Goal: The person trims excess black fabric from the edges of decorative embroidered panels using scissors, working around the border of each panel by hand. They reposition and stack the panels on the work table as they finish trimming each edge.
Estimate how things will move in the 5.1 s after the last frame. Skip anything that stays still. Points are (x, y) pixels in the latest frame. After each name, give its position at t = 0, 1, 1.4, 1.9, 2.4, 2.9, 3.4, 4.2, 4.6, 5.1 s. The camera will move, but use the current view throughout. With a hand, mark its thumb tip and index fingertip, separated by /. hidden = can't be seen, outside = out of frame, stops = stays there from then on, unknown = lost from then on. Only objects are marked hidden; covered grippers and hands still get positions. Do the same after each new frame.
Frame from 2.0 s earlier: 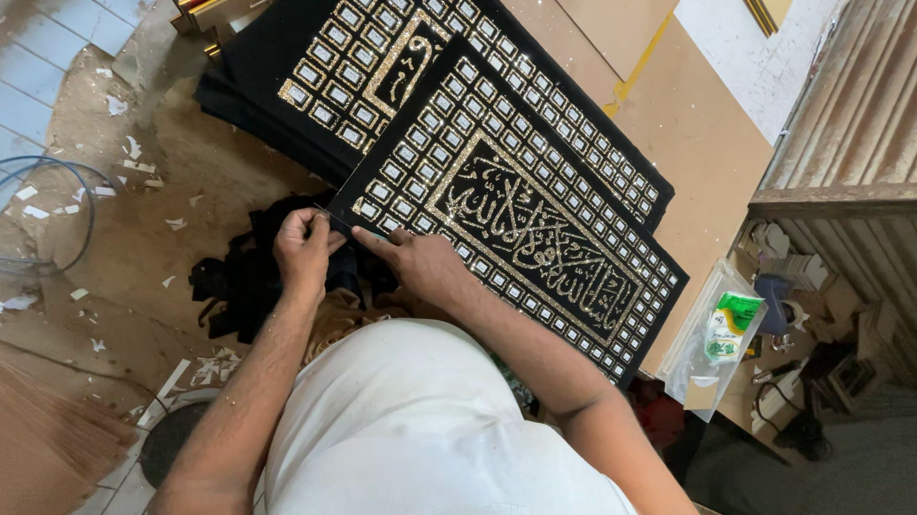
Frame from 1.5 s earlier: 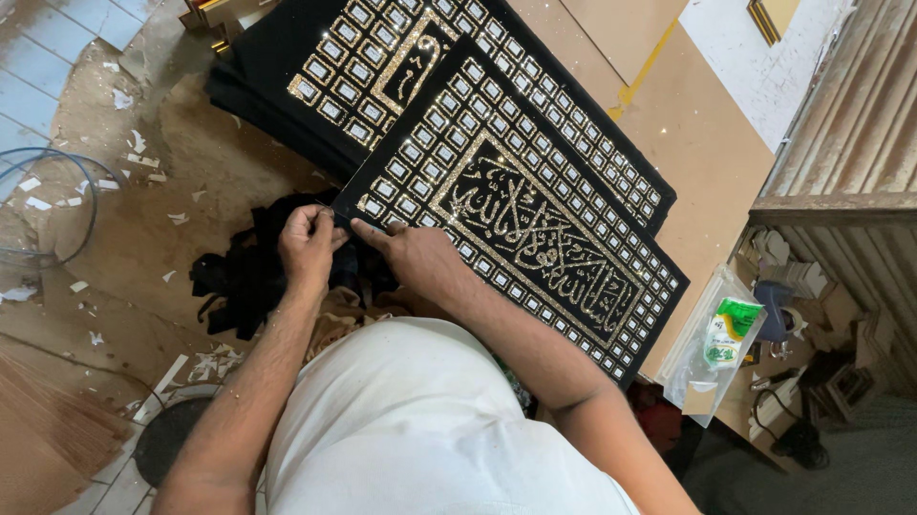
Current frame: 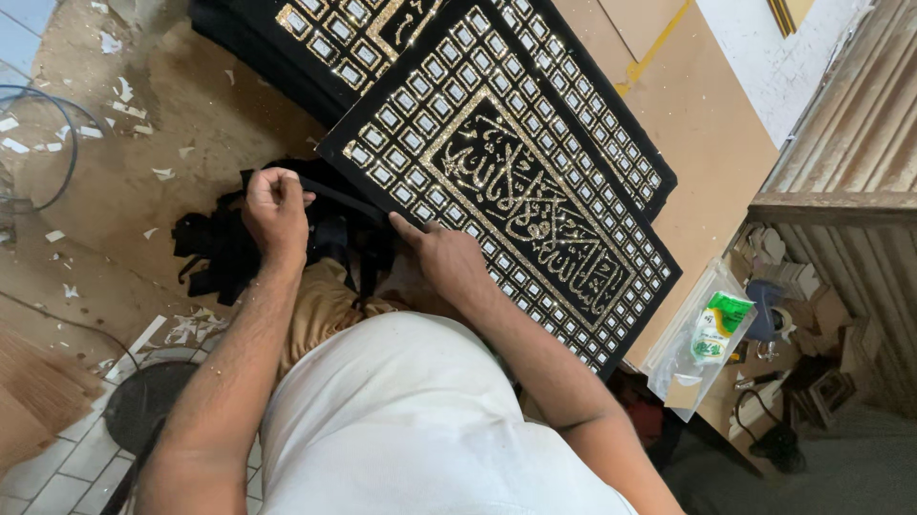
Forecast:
black panel with gold calligraphy: (527, 205) (521, 212) (528, 210) (587, 199) (599, 215) (604, 212) (603, 210) (605, 254) stops
teal utility knife: (387, 215) (634, 448) (610, 464) (625, 435) (540, 323) (450, 262) (434, 257) (561, 422) (591, 421) (550, 400)
short black fabric strip: hidden hidden hidden hidden hidden hidden hidden (438, 327) (505, 361) (515, 383)
right hand: (429, 247)/(396, 214) (635, 466)/(638, 442) (607, 473)/(622, 455) (614, 440)/(631, 424) (540, 335)/(547, 312) (461, 287)/(450, 257) (456, 290)/(438, 256) (575, 442)/(567, 416) (587, 436)/(595, 414) (563, 421)/(558, 403)

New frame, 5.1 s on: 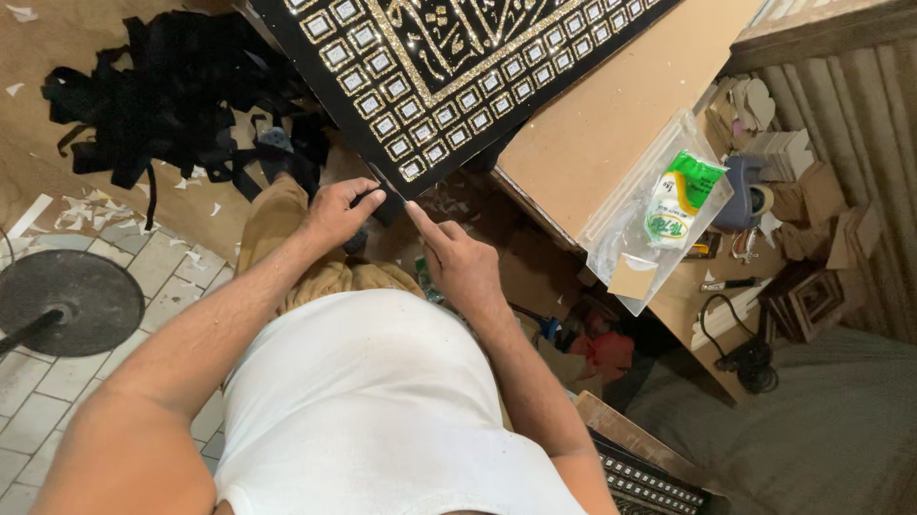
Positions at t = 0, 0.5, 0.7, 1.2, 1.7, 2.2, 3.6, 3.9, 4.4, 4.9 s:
black panel with gold calligraphy: (480, 17) (480, 17) (480, 17) (481, 4) outside (581, 152) outside outside outside outside
teal utility knife: (405, 205) (387, 198) (422, 244) (494, 278) (476, 229) (489, 393) outside outside outside outside
short black fabric strip: (380, 205) (374, 211) (355, 231) hidden hidden hidden hidden hidden hidden hidden
left hand: (385, 192)/(385, 185) (381, 192)/(380, 190) (361, 186)/(359, 188) (250, 11)/outside (292, 9)/outside (371, 166)/(405, 146) (542, 440)/(597, 432) (544, 433)/(591, 424) (553, 433)/(595, 428) (525, 407)/(572, 391)
right hand: (428, 241)/(412, 205) (413, 238)/(391, 195) (439, 276)/(424, 241) (463, 277)/(469, 286) (437, 215)/(450, 226) (488, 389)/(510, 394) outside outside outside outside

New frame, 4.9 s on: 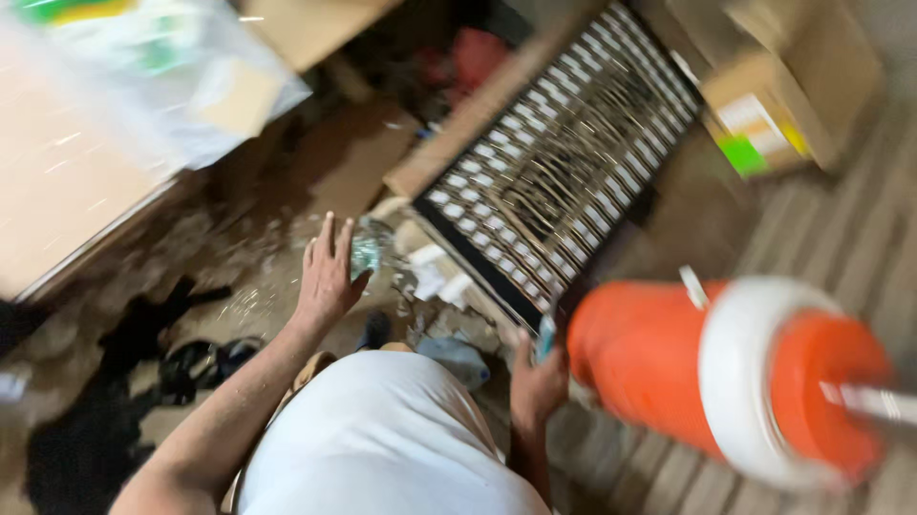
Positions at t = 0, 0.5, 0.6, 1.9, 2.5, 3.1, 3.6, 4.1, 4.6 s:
teal utility knife: (546, 336) (367, 301) (288, 313) outside outside outside outside outside outside
left hand: (364, 273)/(340, 219) outside outside outside outside outside outside outside outside
right hand: (521, 334)/(549, 345) (339, 309)/(370, 304) (258, 323)/(289, 306) outside outside outside outside outside outside

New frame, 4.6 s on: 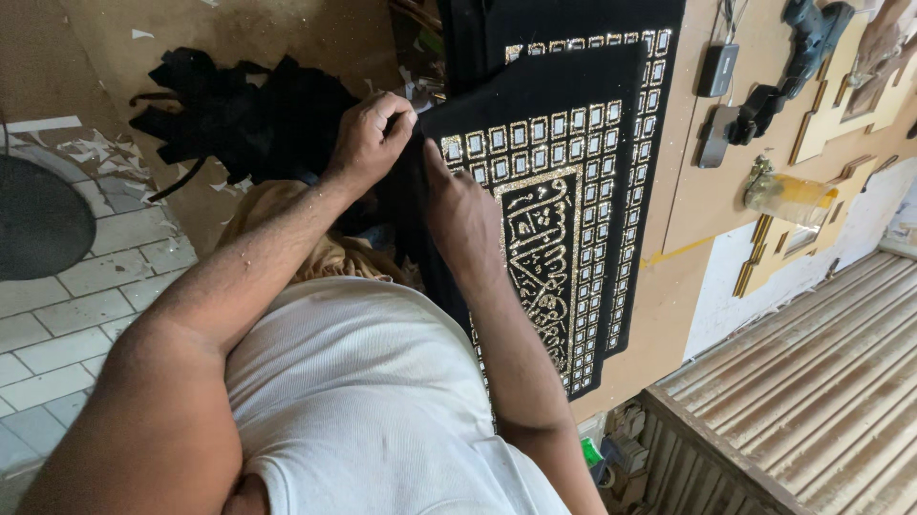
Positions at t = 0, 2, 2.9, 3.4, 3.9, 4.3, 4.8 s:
black panel with gold calligraphy: (542, 275) (532, 319) (576, 334) (589, 356) (592, 366) stops
teal utility knife: (426, 140) (482, 511) (494, 492) (498, 385) (471, 338) (456, 331) (453, 318)
right hand: (439, 190)/(431, 152) outside/(489, 502) (486, 494)/(500, 487) (490, 392)/(501, 380) (464, 357)/(480, 334) (454, 365)/(463, 336) (452, 348)/(456, 318)

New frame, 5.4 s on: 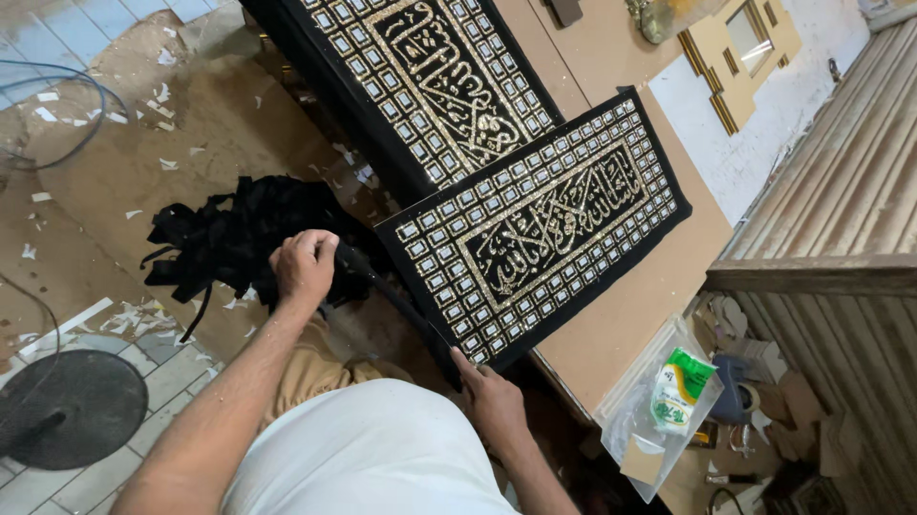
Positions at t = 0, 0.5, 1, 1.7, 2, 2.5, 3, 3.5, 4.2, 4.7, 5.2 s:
black panel with gold calligraphy: (562, 222) (570, 231) (564, 237) (553, 221) (494, 203) (479, 197) (467, 194) (463, 189) (480, 201) (481, 206) (491, 221)
teal utility knife: (451, 351) (506, 452) (527, 458) (501, 405) (474, 329) (488, 268) (330, 126) (296, 120) (397, 236) (399, 241) (529, 437)
short black fabric strip: (390, 293) (382, 340) (359, 374) hidden hidden hidden hidden hidden hidden hidden hidden
long black fabric strip: hidden hidden hidden hidden hidden hidden hidden hidden (324, 179) (306, 189) (291, 305)
left hand: (337, 229)/(335, 232) (327, 297)/(296, 276) (471, 375)/(469, 370) (415, 339)/(408, 343) (289, 196)/(292, 201) (296, 93)/(305, 94) (287, 89)/(289, 98) (277, 88)/(274, 95) (255, 104)/(254, 109) (215, 114)/(214, 122) (51, 188)/(60, 178)
right hand: (463, 384)/(455, 350) (515, 486)/(509, 446) (523, 474)/(537, 445) (492, 416)/(512, 391) (465, 337)/(477, 324) (475, 271)/(491, 264) (339, 157)/(330, 110) (317, 150)/(293, 111) (423, 261)/(394, 226) (427, 274)/(402, 238) (550, 471)/(533, 437)

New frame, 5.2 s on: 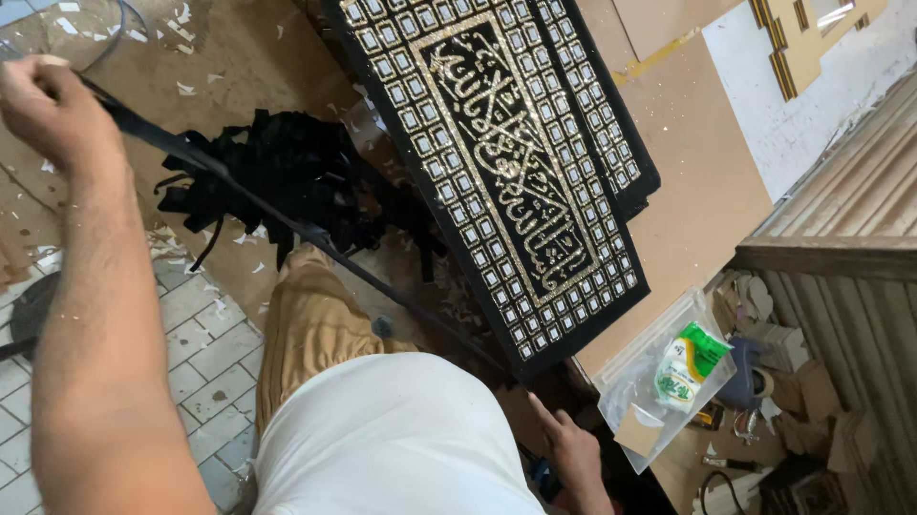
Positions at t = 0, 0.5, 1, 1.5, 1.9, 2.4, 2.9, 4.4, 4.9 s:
black panel with gold calligraphy: (513, 160) (513, 160) (566, 143) (564, 114) (546, 91) (535, 97) (553, 127) (554, 139) (554, 139)
teal utility knife: (527, 393) (545, 442) (548, 393) (465, 211) (375, 131) (353, 112) (433, 256) (591, 344) hidden
long black fabric strip: (294, 226) (207, 273) hidden hidden hidden hidden hidden hidden hidden
short black fabric strip: hidden hidden hidden hidden hidden hidden (376, 205) (406, 280) hidden
left hand: (39, 52)/(49, 42) (464, 271)/(403, 224) (445, 182)/(443, 148) (371, 120)/(372, 124) (364, 111)/(368, 119) (351, 94)/(348, 98) (327, 111)/(324, 115) (415, 237)/(401, 245) (441, 269)/(435, 268)
right hand: (545, 430)/(532, 394) (537, 457)/(554, 438) (538, 400)/(559, 383) (464, 226)/(473, 196) (390, 169)/(379, 126) (371, 138)/(351, 104) (451, 287)/(435, 249) (579, 348)/(595, 334) (470, 249)/(473, 241)

